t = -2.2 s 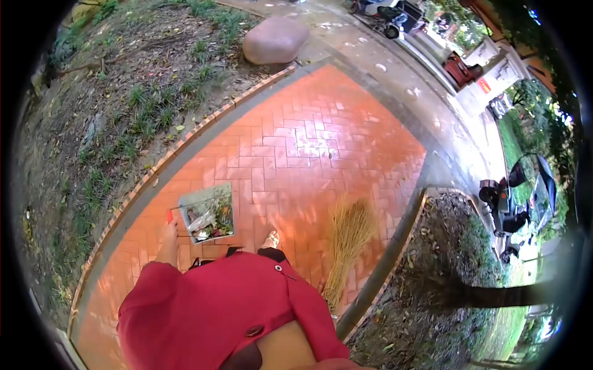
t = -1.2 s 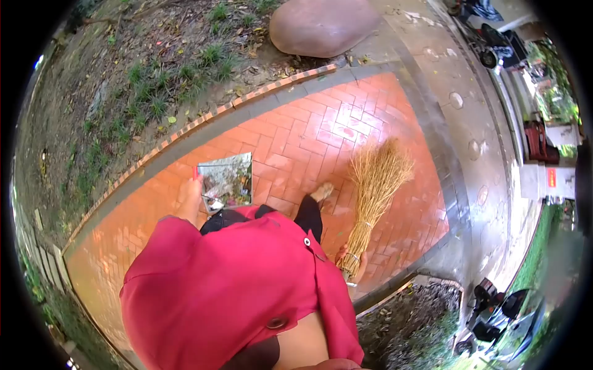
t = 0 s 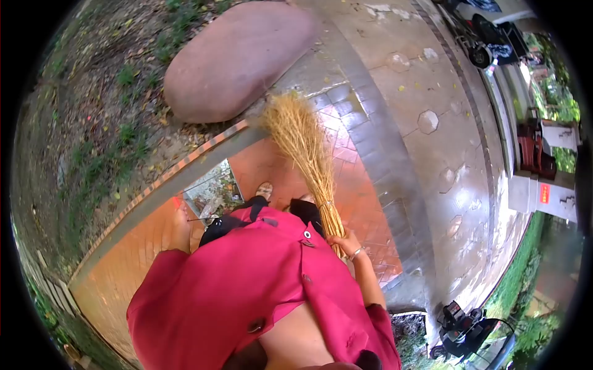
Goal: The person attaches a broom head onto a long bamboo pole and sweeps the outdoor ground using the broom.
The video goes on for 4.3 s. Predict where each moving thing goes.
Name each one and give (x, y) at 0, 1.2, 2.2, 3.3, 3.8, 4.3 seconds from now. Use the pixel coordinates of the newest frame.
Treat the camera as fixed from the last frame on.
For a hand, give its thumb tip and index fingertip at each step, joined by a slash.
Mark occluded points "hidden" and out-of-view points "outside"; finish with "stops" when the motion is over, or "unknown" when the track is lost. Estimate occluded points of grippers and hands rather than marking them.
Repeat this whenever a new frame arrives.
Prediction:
straw broom with bamboo pole: (322, 196) (426, 113) (472, 151) (502, 196) (502, 154) (510, 194)
metal dustpan with red-grip handle: (213, 191) (383, 87) (442, 102) (480, 126) (488, 146) (491, 154)
left hand: (185, 200)/(186, 204) (364, 64)/(364, 66) (438, 77)/(438, 79) (480, 112)/(480, 113) (493, 125)/(493, 128) (494, 136)/(495, 139)
right hand: (331, 238)/(332, 235) (429, 124)/(421, 124) (473, 157)/(467, 153) (503, 198)/(499, 195) (503, 162)/(500, 161) (510, 196)/(508, 195)

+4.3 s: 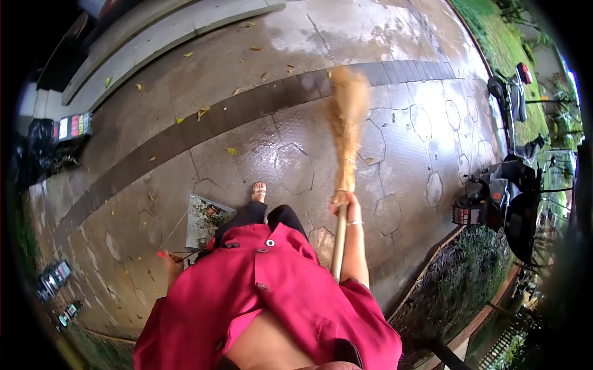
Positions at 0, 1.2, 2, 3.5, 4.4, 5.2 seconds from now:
straw broom with bamboo pole: (347, 165) (220, 152) (282, 48) (122, 31) (87, 83) (58, 198)
metal dustpan with red-grip handle: (208, 222) (216, 205) (176, 207) (106, 146) (83, 176) (96, 265)
left hand: (163, 250)/(168, 256) (185, 262)/(192, 265) (161, 258)/(168, 260) (96, 180)/(99, 176) (87, 203)/(89, 201) (102, 292)/(103, 290)
right hand: (349, 192)/(339, 195) (241, 162)/(241, 172) (295, 56)/(287, 64) (132, 24)/(131, 32) (92, 71)/(94, 78) (58, 185)/(62, 190)

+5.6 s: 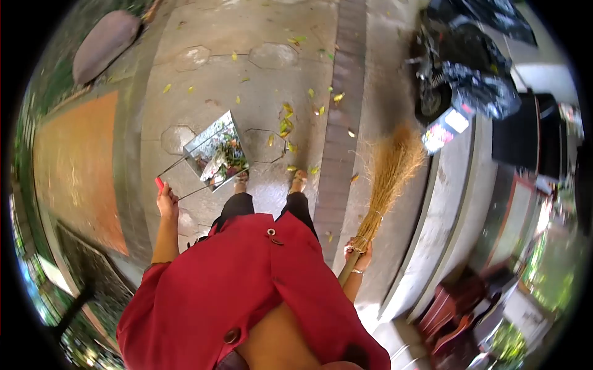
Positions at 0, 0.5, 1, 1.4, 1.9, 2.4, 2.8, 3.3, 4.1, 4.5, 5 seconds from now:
straw broom with bamboo pole: (375, 212) (297, 210) (278, 236) (253, 323) (235, 268) (203, 196) (160, 200) (178, 165) (140, 103) (146, 88) outside
metal dustpan with red-grip handle: (216, 154) (192, 153) (178, 192) (180, 206) (165, 189) (125, 172) (124, 188) (135, 203) (144, 170) (135, 160) (137, 100)
left hand: (165, 183)/(166, 189) (139, 162)/(139, 170) (133, 181)/(132, 189) (127, 186)/(127, 194) (114, 176)/(113, 183) (100, 179)/(100, 184) (107, 199)/(108, 204) (116, 222)/(119, 225) (131, 209)/(134, 211) (125, 199)/(128, 199) (110, 145)/(112, 145)
right hand: (370, 241)/(358, 237) (292, 232)/(279, 229) (266, 259)/(256, 252) (243, 329)/(241, 321) (223, 280)/(215, 272) (203, 223)/(194, 218) (166, 236)/(167, 233) (190, 195)/(200, 187) (149, 112)/(156, 109) (153, 86)/(163, 81) outside

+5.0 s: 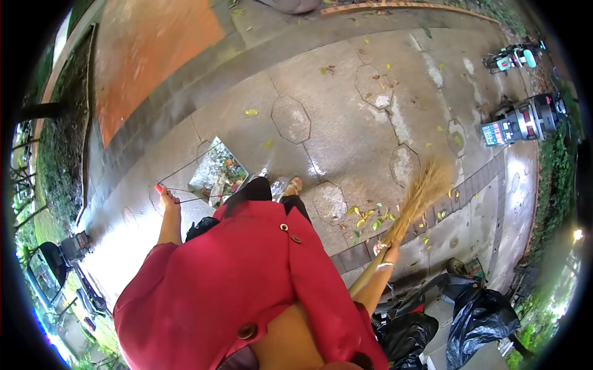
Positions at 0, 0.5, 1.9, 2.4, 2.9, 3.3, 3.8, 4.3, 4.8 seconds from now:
straw broom with bamboo pole: (404, 220) (322, 95) (429, 79) (472, 81) (421, 13) (457, 16) (457, 38) (496, 100) (472, 28)
metal dustpan with red-grip handle: (218, 172) (263, 104) (347, 19) outside outside outside outside (437, 1) outside
left hand: (163, 185)/(165, 192) (203, 116)/(205, 123) (306, 0)/(306, 4) outside outside outside outside outside outside
right hand: (392, 238)/(384, 239) (333, 130)/(340, 124) (432, 96)/(429, 100) (470, 88)/(464, 89) (435, 25)/(435, 31) (466, 24)/(463, 31) (461, 46)/(456, 50) (496, 103)/(488, 98) (480, 38)/(477, 42)

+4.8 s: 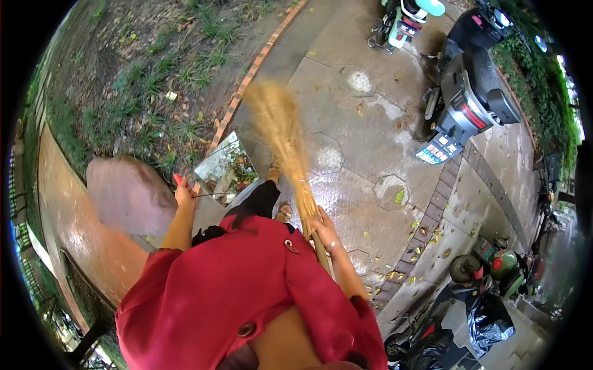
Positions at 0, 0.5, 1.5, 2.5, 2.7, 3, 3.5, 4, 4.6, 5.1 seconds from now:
straw broom with bamboo pole: (300, 183) (348, 161) (414, 135) (374, 127) (389, 174) (418, 193) (400, 242) (431, 252) (407, 246) (464, 204)
metal dustpan with red-grip handle: (226, 169) (228, 155) (292, 118) (276, 111) (269, 101) (280, 98) (328, 116) (372, 145) (379, 151) (373, 151)
left hand: (185, 178)/(186, 184) (195, 138)/(195, 143) (304, 77)/(301, 81) (299, 65)/(296, 66) (295, 59)/(292, 61) (306, 58)/(302, 59) (375, 89)/(373, 90) (427, 132)/(424, 132) (434, 152)/(431, 151) (424, 148)/(421, 145)
right hand: (316, 218)/(319, 208) (345, 188)/(354, 187) (413, 156)/(404, 149) (370, 145)/(368, 145) (377, 190)/(375, 189) (404, 207)/(401, 207) (387, 254)/(385, 260) (420, 267)/(416, 269) (402, 253)/(401, 242) (457, 215)/(454, 205)

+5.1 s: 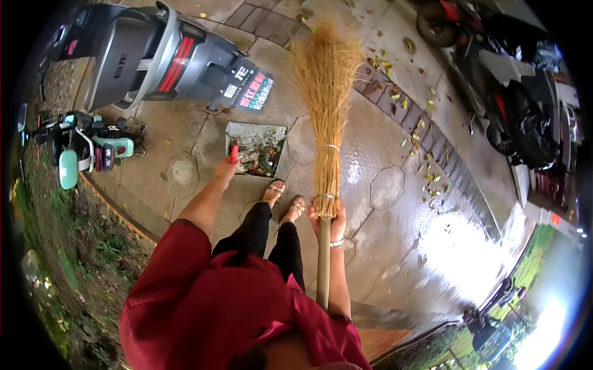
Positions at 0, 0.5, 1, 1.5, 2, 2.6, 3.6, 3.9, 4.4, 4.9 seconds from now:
straw broom with bamboo pole: (328, 150) (393, 193) (485, 320) outside (473, 347) (455, 316) (488, 288) (480, 276) (486, 248) (488, 253)
left hand: (238, 161)/(235, 160) (254, 164)/(251, 158) (363, 243)/(360, 239) (408, 279)/(402, 272) (434, 228)/(412, 222) (516, 247)/(514, 246) (508, 295)/(507, 294) (480, 306)/(478, 305) outside outside
right hand: (340, 202)/(321, 199) (392, 252)/(374, 241) (451, 350)/(452, 334) (470, 368)/(473, 368) (474, 336)/(475, 336) (433, 306)/(432, 302) (467, 275)/(466, 273) (450, 261)/(449, 262) (436, 228)/(433, 233) (444, 229)/(442, 233)

